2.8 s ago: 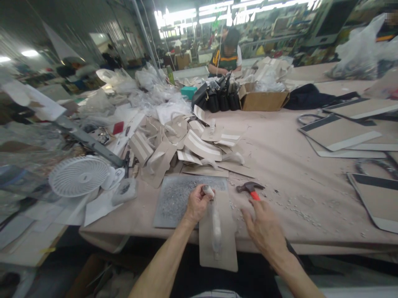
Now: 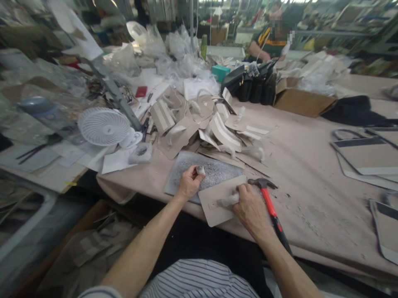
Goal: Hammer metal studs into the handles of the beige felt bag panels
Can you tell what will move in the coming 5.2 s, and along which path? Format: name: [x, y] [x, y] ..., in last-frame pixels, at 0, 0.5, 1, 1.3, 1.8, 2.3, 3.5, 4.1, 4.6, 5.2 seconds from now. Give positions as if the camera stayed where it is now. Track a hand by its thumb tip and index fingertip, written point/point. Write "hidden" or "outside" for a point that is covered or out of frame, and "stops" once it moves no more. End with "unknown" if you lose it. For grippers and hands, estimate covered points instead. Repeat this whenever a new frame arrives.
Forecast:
red-handled claw hammer: [272, 213] [272, 213] [272, 213] [272, 213] [272, 213] [272, 213] [269, 213] [286, 202] [303, 201] [280, 217]
metal stud-setting punch: [200, 171] [196, 171] [198, 171] [200, 171] [198, 171] [199, 171] [224, 177] [228, 183] stops
beige felt panel with handle: [254, 157] [254, 157] [254, 157] [253, 158] [253, 177] [242, 199] [230, 215] stops

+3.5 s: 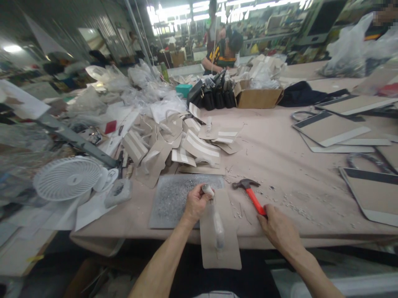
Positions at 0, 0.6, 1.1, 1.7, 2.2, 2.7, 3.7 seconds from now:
red-handled claw hammer: [262, 212] [262, 201] [268, 200] [267, 216] [267, 216] [267, 216] [261, 205]
metal stud-setting punch: [208, 190] [213, 195] [213, 195] [213, 194] [187, 174] [211, 192] [213, 196]
beige felt panel with handle: [220, 229] [220, 229] [220, 229] [220, 229] [208, 220] [217, 232] [222, 238]
left hand: [212, 194]/[210, 188] [214, 199]/[216, 194] [214, 199]/[217, 194] [214, 199]/[216, 194] [196, 178]/[192, 174] [216, 195]/[213, 190] [215, 201]/[218, 198]
right hand: [261, 214]/[264, 215] [251, 207]/[255, 217] [262, 204]/[265, 212] [245, 216]/[236, 205] [222, 223]/[218, 220] [212, 222]/[214, 212] [253, 211]/[258, 219]

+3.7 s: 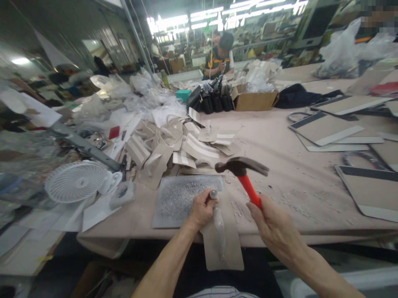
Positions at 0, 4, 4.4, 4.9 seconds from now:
red-handled claw hammer: [256, 201] [224, 189] stops
metal stud-setting punch: [213, 195] [197, 193] [198, 194] [189, 194]
beige felt panel with handle: [200, 171] [200, 171] [203, 168] [221, 209]
left hand: [215, 201]/[218, 197] [201, 194]/[200, 189] [203, 196]/[200, 191] [193, 193]/[189, 189]
right hand: [250, 207]/[255, 215] [199, 175]/[198, 174] [207, 162]/[205, 157] [217, 202]/[215, 193]

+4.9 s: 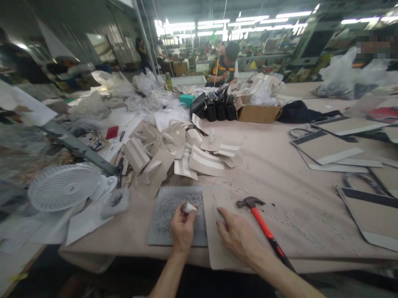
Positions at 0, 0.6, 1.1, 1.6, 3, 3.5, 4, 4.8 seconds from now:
red-handled claw hammer: [268, 233] [268, 233] [267, 232] [268, 213] [270, 232] [270, 232] [266, 227] [269, 223]
metal stud-setting punch: [189, 209] [210, 200] [211, 201] [216, 203] [202, 193] [212, 203] [213, 206] [218, 212]
beige felt panel with handle: [223, 227] [224, 241] [224, 243] [224, 243] [221, 243] [218, 245] [222, 250] [222, 250]
left hand: [194, 208]/[189, 203] [217, 204]/[212, 198] [216, 205]/[214, 199] [217, 209]/[220, 204] [209, 194]/[204, 191] [217, 208]/[216, 202] [217, 210]/[218, 205] [219, 214]/[221, 213]
right hand: [220, 220]/[217, 209] [234, 230]/[233, 218] [266, 232]/[267, 234] [258, 216]/[262, 226] [227, 236]/[219, 232] [213, 238]/[212, 227] [263, 229]/[267, 229] [268, 227]/[274, 237]

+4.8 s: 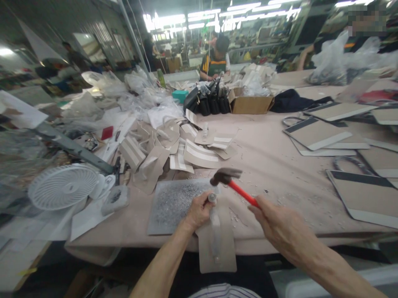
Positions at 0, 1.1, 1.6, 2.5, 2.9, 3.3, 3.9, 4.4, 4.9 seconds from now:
metal stud-setting punch: [212, 199] [202, 188] [185, 194] [185, 193] [185, 192] [188, 193] [187, 192] [184, 190] [205, 193]
beige felt panel with handle: [216, 235] [212, 229] [208, 220] outside hidden hidden hidden hidden hidden
beige felt panel with handle: [221, 142] [221, 142] [221, 142] [221, 142] [221, 142] [222, 142] [225, 145] [215, 224] [215, 228]
left hand: [213, 201]/[216, 200] [209, 193]/[206, 189] [190, 197]/[188, 193] unknown
right hand: [253, 205]/[260, 214] [217, 235]/[207, 229] [225, 210]/[224, 209] outside [198, 177]/[195, 174] [228, 135]/[231, 134] [230, 158]/[226, 154] [224, 254]/[212, 240] [219, 275]/[220, 258]

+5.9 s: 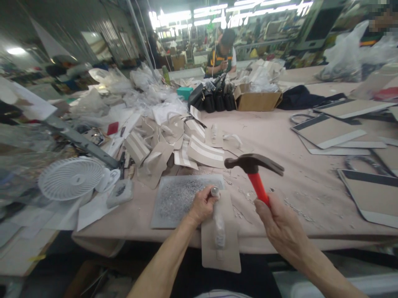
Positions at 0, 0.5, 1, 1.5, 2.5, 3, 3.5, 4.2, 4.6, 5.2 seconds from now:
red-handled claw hammer: [264, 199] [261, 198] [261, 196] [258, 201] [263, 205] [263, 205] [263, 205] [261, 206] [258, 209] [240, 209]
metal stud-setting punch: [215, 193] [216, 194] [215, 195] [216, 194] [204, 184] [205, 191] [204, 190] [203, 194] [206, 197] [207, 197]
beige felt panel with handle: [220, 232] [220, 232] [220, 232] [220, 232] [221, 224] [220, 229] [207, 231] [215, 232] stops
left hand: [216, 198]/[219, 193] [216, 199]/[220, 194] [216, 199]/[219, 194] [218, 201]/[220, 194] [211, 186]/[207, 182] [211, 192]/[209, 189] [209, 194]/[207, 189] [207, 198]/[207, 192] [208, 202]/[211, 195] [208, 202]/[211, 196]
right hand: [253, 203]/[257, 213] [257, 200]/[259, 207] [255, 198]/[261, 209] [254, 203]/[257, 210] [218, 219]/[221, 208] [245, 208]/[248, 201] [206, 232]/[204, 224] [258, 210]/[263, 207] [253, 208]/[255, 215] [236, 218]/[240, 228]

